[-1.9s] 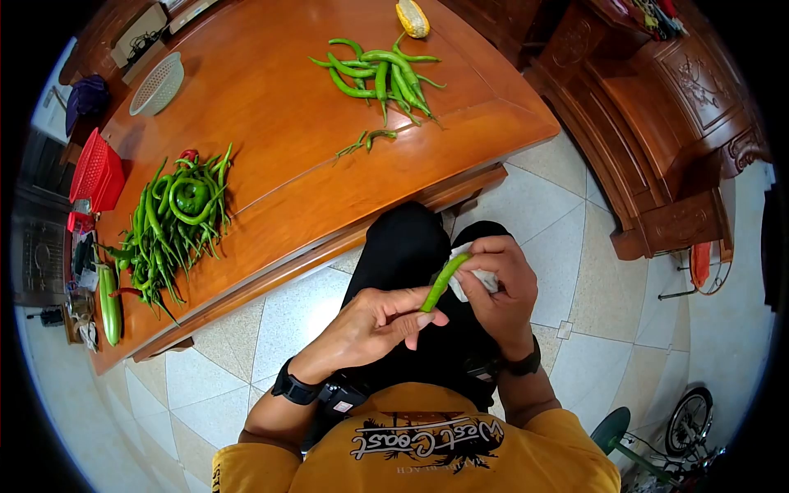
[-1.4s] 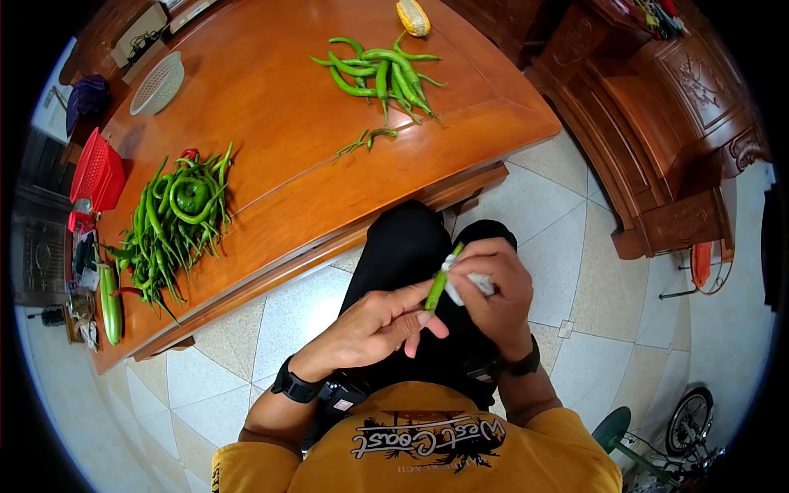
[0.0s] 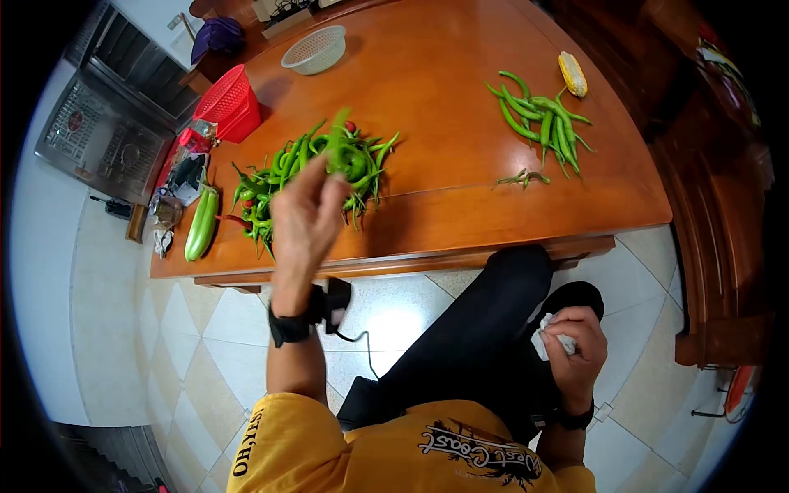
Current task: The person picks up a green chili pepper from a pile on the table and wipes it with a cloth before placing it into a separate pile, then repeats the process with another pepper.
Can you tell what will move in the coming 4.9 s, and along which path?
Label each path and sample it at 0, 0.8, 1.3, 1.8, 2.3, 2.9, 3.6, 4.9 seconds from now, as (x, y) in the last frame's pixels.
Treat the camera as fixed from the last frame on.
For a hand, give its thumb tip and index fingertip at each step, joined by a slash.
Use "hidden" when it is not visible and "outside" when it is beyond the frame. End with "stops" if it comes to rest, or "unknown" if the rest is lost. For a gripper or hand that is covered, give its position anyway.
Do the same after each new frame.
long green chili pepper: (546, 128) (546, 128) (546, 128) (537, 112) (543, 197) (563, 314) (561, 313) (562, 331)
white cloth: (554, 339) (560, 333) (586, 340) (602, 339) (586, 322) (598, 317) (581, 327) (587, 334)
left hand: (333, 175)/(336, 156) (289, 175)/(271, 154) (550, 152)/(541, 136) (519, 122)/(507, 127) (525, 220)/(512, 222) (542, 335)/(551, 334) (542, 348)/(552, 329) (519, 346)/(547, 330)
right hand: (542, 334)/(551, 330) (547, 328)/(555, 323) (574, 334)/(586, 330) (590, 332)/(601, 328) (583, 323)/(591, 309) (597, 315)/(606, 302) (583, 322)/(587, 309) (586, 329)/(591, 316)

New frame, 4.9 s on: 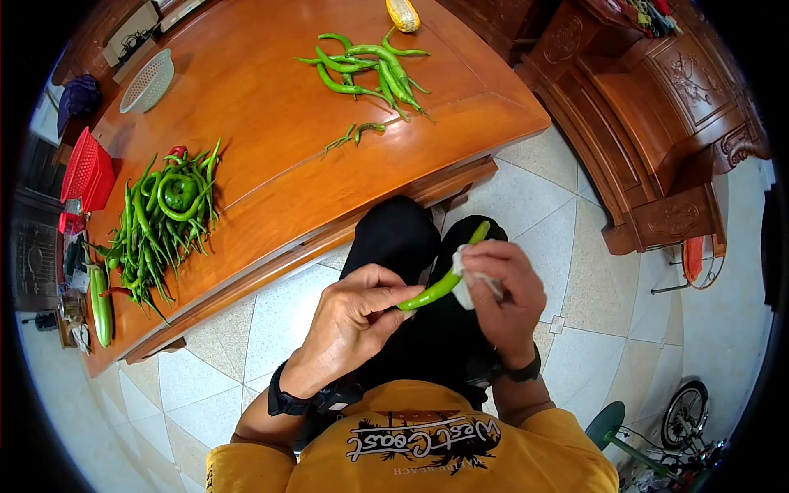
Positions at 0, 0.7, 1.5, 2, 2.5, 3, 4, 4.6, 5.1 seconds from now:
long green chili pepper: (444, 285) (429, 279) (446, 251) (431, 265) (431, 270) (422, 279) (432, 274) (444, 255) (433, 271)
white cloth: (472, 281) (454, 287) (442, 293) (471, 264) (472, 265) (444, 282) (453, 283) (447, 281) (464, 278)
left hand: (402, 316)/(424, 290) (400, 303)/(414, 282) (417, 303)/(423, 275) (412, 310)/(421, 277) (414, 309)/(426, 274) (411, 305)/(429, 276) (411, 306)/(435, 284) (409, 311)/(433, 289) (417, 315)/(427, 277)
right hand: (470, 275)/(468, 260) (449, 282)/(447, 272) (438, 290)/(431, 279) (470, 259)/(470, 243) (473, 257)/(472, 244) (438, 282)/(432, 271) (450, 280)/(443, 271) (442, 290)/(435, 285) (461, 272)/(457, 261)

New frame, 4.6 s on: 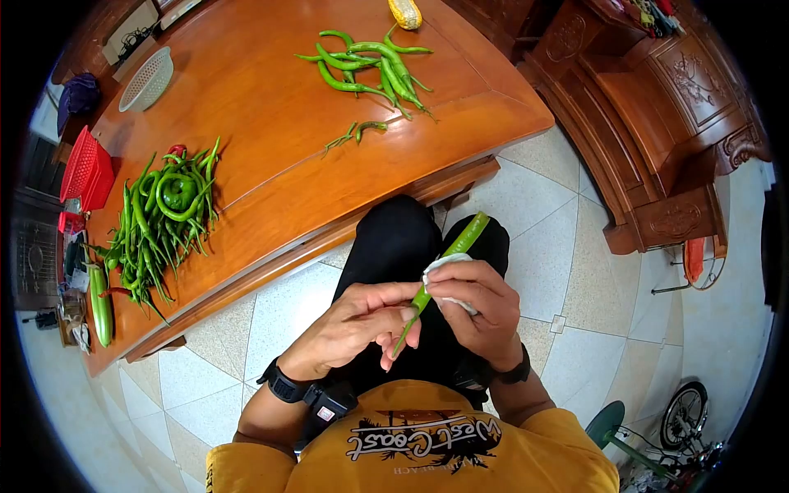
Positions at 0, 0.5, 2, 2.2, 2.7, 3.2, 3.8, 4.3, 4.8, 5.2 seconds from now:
long green chili pepper: (446, 256) (435, 273) (442, 284) (453, 251) (453, 250) (442, 281) (453, 253) (428, 271) (440, 255) (429, 271)
white cloth: (449, 283) (467, 280) (476, 275) (441, 295) (440, 294) (484, 267) (439, 292) (461, 276) (442, 289) (476, 266)
left hand: (410, 313)/(435, 291) (419, 318)/(428, 279) (404, 312)/(418, 292) (406, 302)/(414, 283) (405, 303)/(408, 287) (394, 300)/(403, 289) (397, 294)/(401, 277) (415, 306)/(416, 272) (417, 305)/(423, 272) (412, 309)/(423, 279)
right hand: (444, 292)/(437, 287) (463, 274)/(459, 263) (470, 266)/(470, 253) (433, 298)/(429, 290) (433, 299)/(426, 290) (481, 258)/(481, 243) (425, 296)/(422, 285) (457, 269)/(454, 257) (432, 287)/(428, 279) (477, 255)/(476, 243)

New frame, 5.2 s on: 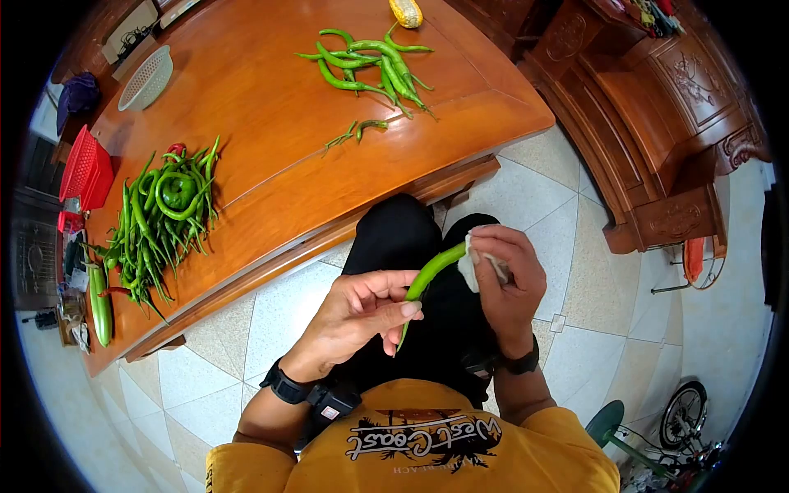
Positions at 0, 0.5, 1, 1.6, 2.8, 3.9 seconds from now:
long green chili pepper: (430, 270) (448, 250) (437, 274) (433, 274) (429, 282) (444, 280)
white cloth: (477, 265) (444, 287) (477, 263) (466, 271) (455, 284) (476, 275)
left hand: (412, 308)/(424, 278) (418, 301)/(433, 277) (414, 305)/(433, 290) (409, 301)/(429, 287) (425, 314)/(435, 287) (416, 320)/(421, 297)
right hand: (478, 254)/(477, 242) (434, 290)/(429, 281) (474, 257)/(473, 244) (464, 261)/(460, 251) (450, 279)/(445, 271) (474, 267)/(471, 255)

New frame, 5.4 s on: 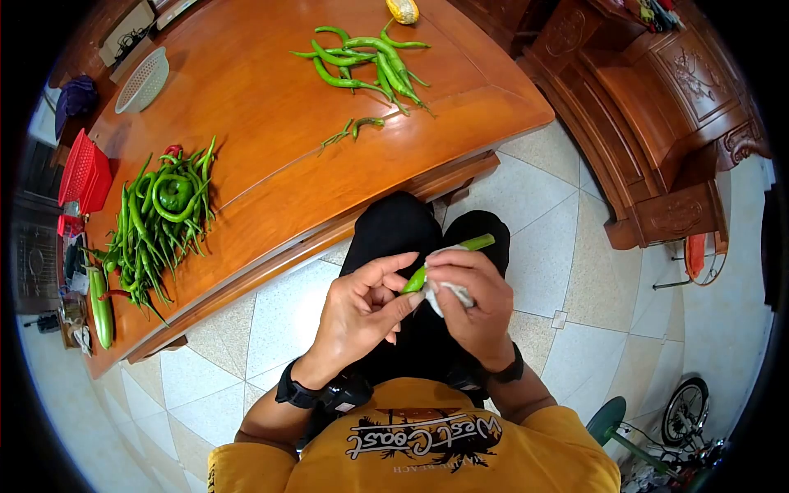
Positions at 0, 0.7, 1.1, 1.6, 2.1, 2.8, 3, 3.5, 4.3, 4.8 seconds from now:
long green chili pepper: (419, 279) (421, 280) (435, 273) (453, 249) (432, 277) (436, 282) (437, 283) (428, 280) (451, 258) (445, 276)
white cloth: (445, 288) (448, 285) (478, 266) (440, 291) (464, 275) (479, 269) (483, 267) (454, 287) (443, 305) (495, 260)
left hand: (417, 298)/(416, 257) (415, 298)/(428, 268) (409, 302)/(429, 279) (405, 294)/(430, 281) (403, 297)/(429, 282) (405, 308)/(429, 293) (406, 307)/(430, 293) (411, 302)/(431, 281) (424, 316)/(432, 278) (416, 317)/(424, 285)
right hand: (438, 282)/(433, 271) (441, 282)/(435, 274) (478, 256)/(474, 245) (428, 293)/(423, 283) (458, 267)/(454, 260) (476, 258)/(474, 248) (478, 257)/(477, 247) (447, 284)/(442, 279) (429, 301)/(422, 296) (486, 252)/(485, 239)

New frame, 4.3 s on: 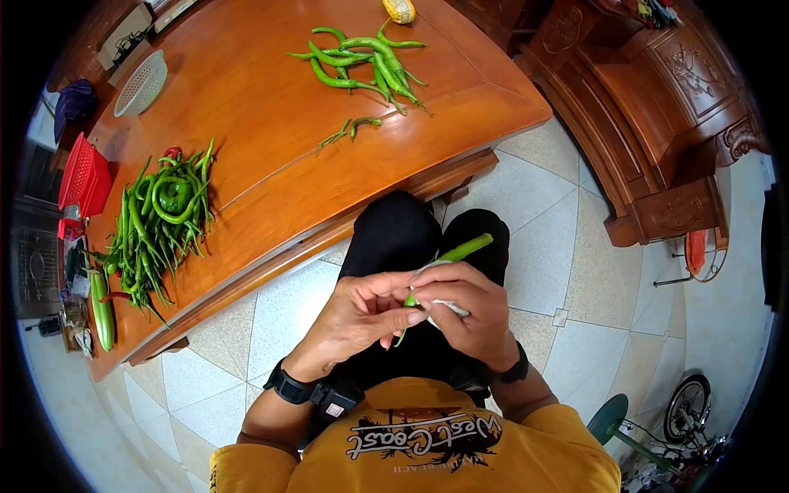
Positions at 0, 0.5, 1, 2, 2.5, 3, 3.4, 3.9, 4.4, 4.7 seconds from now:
long green chili pepper: (449, 256) (444, 274) (438, 277) (429, 271) (432, 271) (422, 279) (466, 265) (435, 262) (427, 314) (421, 294)
white cloth: (441, 303) (493, 258) (474, 274) (466, 277) (472, 269) (448, 282) (452, 308) (451, 300) (440, 291) (449, 277)
left hand: (423, 314)/(430, 277) (414, 316)/(423, 283) (406, 302)/(420, 279) (419, 308)/(428, 265) (407, 301)/(427, 273) (411, 295)/(430, 279) (408, 283)/(416, 258) (416, 288)/(424, 251) (427, 301)/(444, 279) (418, 300)/(434, 276)
right hand: (427, 300)/(420, 295) (484, 250)/(483, 237) (471, 259)/(467, 248) (462, 261)/(458, 249) (466, 258)/(463, 247) (432, 281)/(423, 264) (451, 288)/(441, 262) (440, 284)/(442, 259) (456, 292)/(434, 261) (453, 269)/(443, 250)

